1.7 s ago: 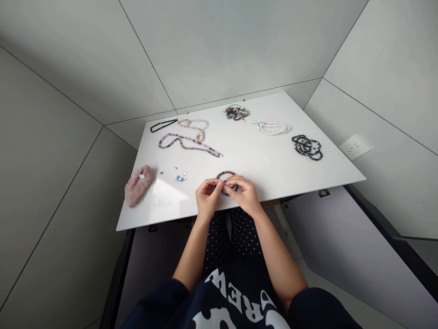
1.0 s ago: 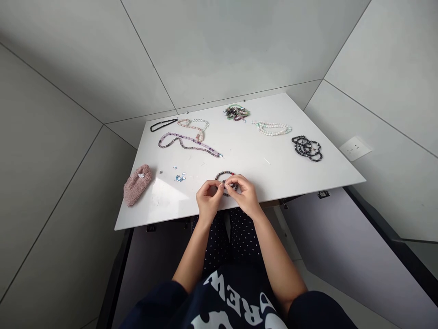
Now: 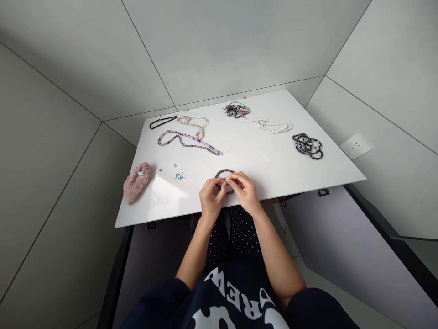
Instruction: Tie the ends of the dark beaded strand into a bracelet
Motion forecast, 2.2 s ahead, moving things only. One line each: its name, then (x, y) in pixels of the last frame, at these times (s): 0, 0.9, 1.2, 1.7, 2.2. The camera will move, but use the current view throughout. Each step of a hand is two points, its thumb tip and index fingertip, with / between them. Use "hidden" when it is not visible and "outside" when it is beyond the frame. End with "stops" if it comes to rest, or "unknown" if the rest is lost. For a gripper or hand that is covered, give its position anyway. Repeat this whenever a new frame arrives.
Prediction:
right hand: (229, 180)/(226, 182) (228, 183)/(227, 182) (227, 184)/(226, 183) (229, 184)/(231, 186) (233, 182)/(235, 186)

